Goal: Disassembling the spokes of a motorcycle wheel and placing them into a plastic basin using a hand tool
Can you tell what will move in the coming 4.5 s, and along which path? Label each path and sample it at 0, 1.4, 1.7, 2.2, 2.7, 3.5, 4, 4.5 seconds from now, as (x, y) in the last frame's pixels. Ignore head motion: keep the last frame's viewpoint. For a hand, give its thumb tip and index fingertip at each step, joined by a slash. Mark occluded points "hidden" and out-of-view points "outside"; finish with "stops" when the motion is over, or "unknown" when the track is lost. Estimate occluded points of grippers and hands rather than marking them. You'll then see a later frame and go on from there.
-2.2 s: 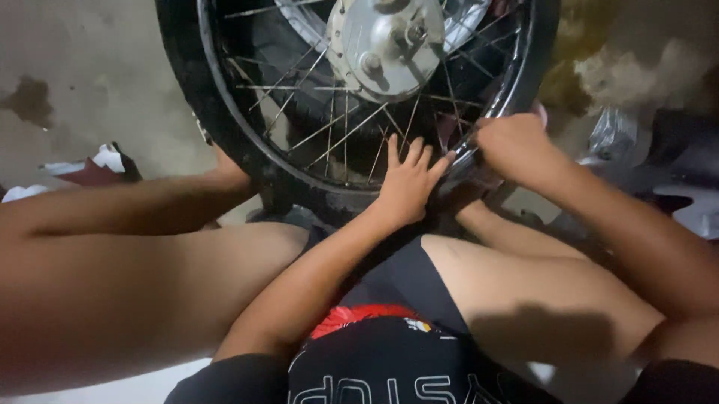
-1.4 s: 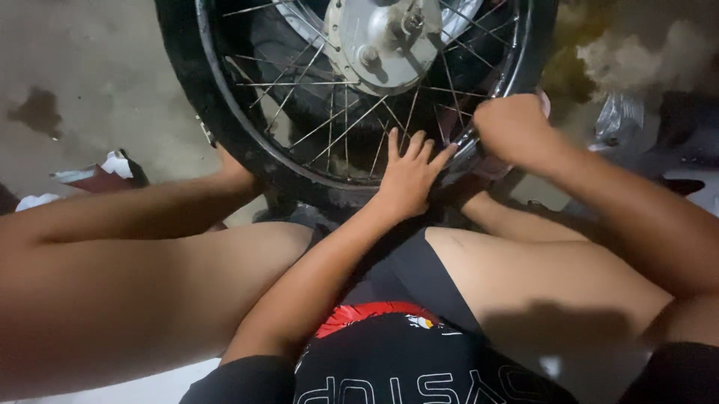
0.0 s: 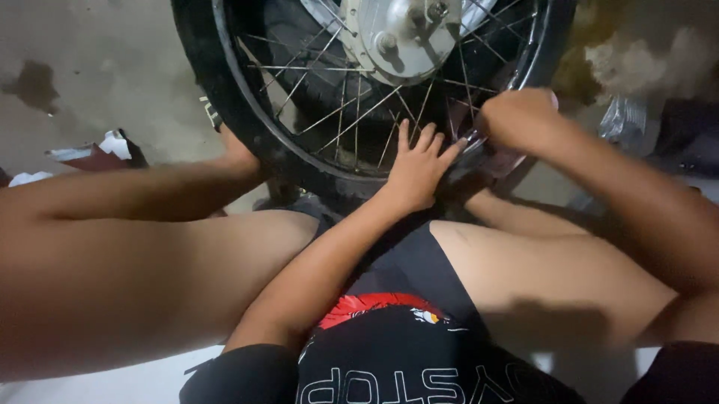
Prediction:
spoked motorcycle wheel with black tire: (388, 18) (389, 4) (385, 5) (391, 6) (379, 6) (387, 4) (388, 21) (388, 16)
folded reddish-brown sandpaper: (476, 122) (559, 101) (549, 136) (542, 150) (542, 143) (538, 141) (535, 140) (474, 137)
left hand: (429, 201)/(462, 143) (477, 186)/(481, 128) (492, 177)/(480, 126) (494, 171)/(502, 106) (500, 148)/(506, 85) (424, 175)/(424, 162) (430, 191)/(453, 150) (408, 199)/(440, 145)
right hand: (487, 138)/(496, 144) (571, 111)/(559, 102) (555, 143)/(546, 136) (550, 155)/(541, 146) (551, 146)/(543, 138) (506, 137)/(509, 127) (535, 146)/(532, 138) (481, 150)/(473, 136)

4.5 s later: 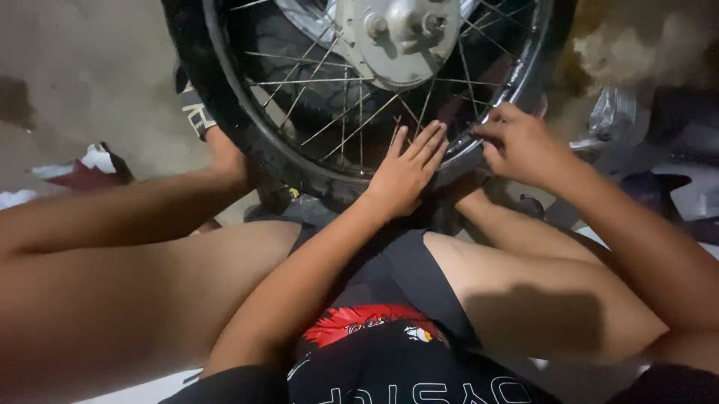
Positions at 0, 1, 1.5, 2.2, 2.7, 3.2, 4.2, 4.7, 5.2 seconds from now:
folded reddish-brown sandpaper: (477, 135) (469, 137) (464, 134) stops
right hand: (485, 147)/(476, 134) (479, 153)/(463, 130) (473, 153)/(463, 137) (470, 148)/(467, 138) (473, 153)/(475, 147) (476, 155)/(468, 143) (474, 149)/(478, 149) (474, 141)/(470, 144) (480, 144)/(474, 144)

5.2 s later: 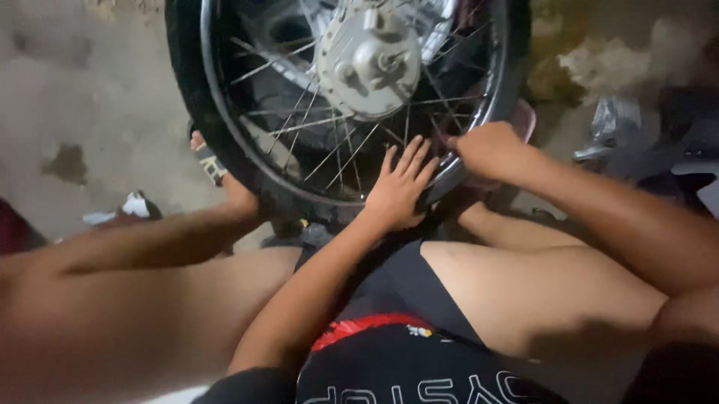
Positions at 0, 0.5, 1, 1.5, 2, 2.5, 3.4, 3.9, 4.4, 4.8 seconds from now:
folded reddish-brown sandpaper: (449, 143) (450, 145) (463, 140) (452, 137) (447, 137) (454, 138) (450, 136) (452, 132) (453, 136) (486, 117)
right hand: (467, 153)/(464, 154) (467, 158)/(461, 160) (482, 150)/(457, 145) (464, 153)/(453, 141) (456, 156)/(470, 154) (461, 149)/(477, 152) (465, 155)/(469, 149) (470, 149)/(457, 139) (466, 155)/(469, 152) (508, 125)/(490, 117)

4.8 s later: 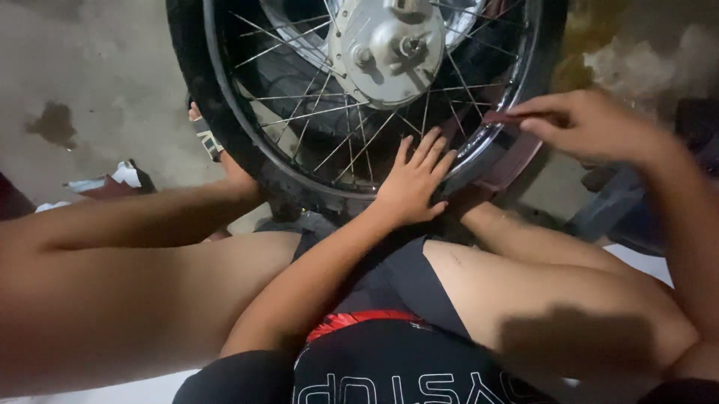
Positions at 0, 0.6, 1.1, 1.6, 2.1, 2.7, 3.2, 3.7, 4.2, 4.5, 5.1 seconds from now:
folded reddish-brown sandpaper: (506, 117) (531, 125) (488, 133) (477, 132) (472, 131) (472, 133) (472, 135) (473, 132) (472, 138) stops
right hand: (528, 128)/(509, 117) (532, 148)/(520, 120) (500, 149)/(482, 131) (486, 155)/(472, 126) (485, 148)/(469, 130) (485, 155)/(470, 143) (481, 159)/(469, 135) (484, 150)/(484, 150) (484, 159)/(479, 155) (481, 157)/(492, 155) (476, 158)/(495, 156)

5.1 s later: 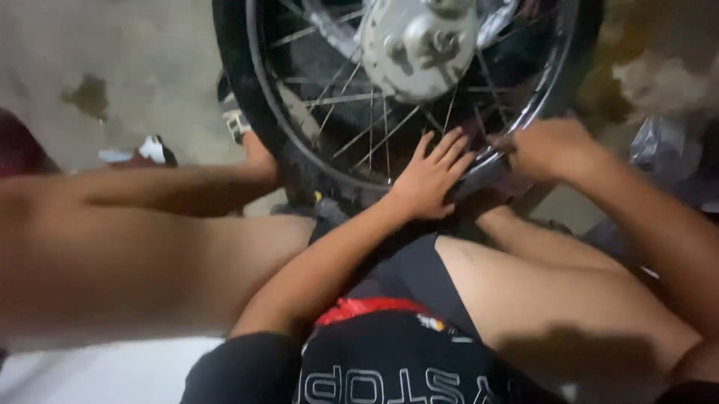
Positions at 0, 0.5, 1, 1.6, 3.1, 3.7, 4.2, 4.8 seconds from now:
folded reddish-brown sandpaper: (498, 143) (496, 138) (491, 140) (578, 126) (545, 99) (547, 97) (546, 99) (542, 103)
left hand: (451, 208)/(471, 154) (452, 210)/(473, 157) (458, 210)/(475, 159) (483, 200)/(495, 142) (505, 197)/(512, 126) stops
right hand: (501, 160)/(520, 161) (504, 156)/(517, 153) (499, 159)/(507, 153) (585, 139)/(558, 117) (535, 100)/(563, 102) (537, 99)/(560, 105) (535, 106)/(564, 106) (532, 109)/(552, 112)

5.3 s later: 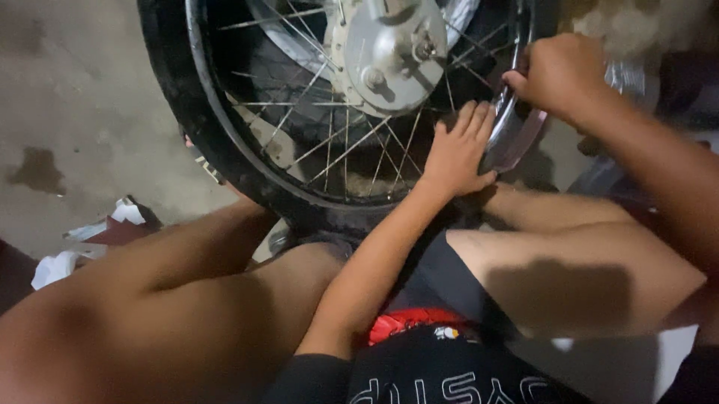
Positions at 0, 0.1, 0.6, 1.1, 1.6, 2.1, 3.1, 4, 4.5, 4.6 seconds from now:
folded reddish-brown sandpaper: (518, 67) (516, 75) (522, 67) (524, 72) (525, 69) (523, 61) (511, 90) (515, 87) (514, 111) (509, 113)
left hand: (494, 176)/(492, 108) (495, 174)/(491, 106) (496, 175)/(493, 106) (499, 175)/(496, 107) (499, 174)/(497, 110) (501, 175)/(496, 110) (500, 175)/(495, 112) (479, 140)/(498, 91) (508, 137)/(502, 119) (517, 146)/(512, 104)
right hand: (503, 77)/(538, 72) (503, 85)/(539, 83) (512, 76)/(549, 75) (510, 81)/(543, 78) (509, 79)/(541, 78) (513, 72)/(546, 64) (514, 85)/(529, 90) (510, 86)/(526, 93) (512, 112)/(518, 117) (520, 122)/(511, 124)

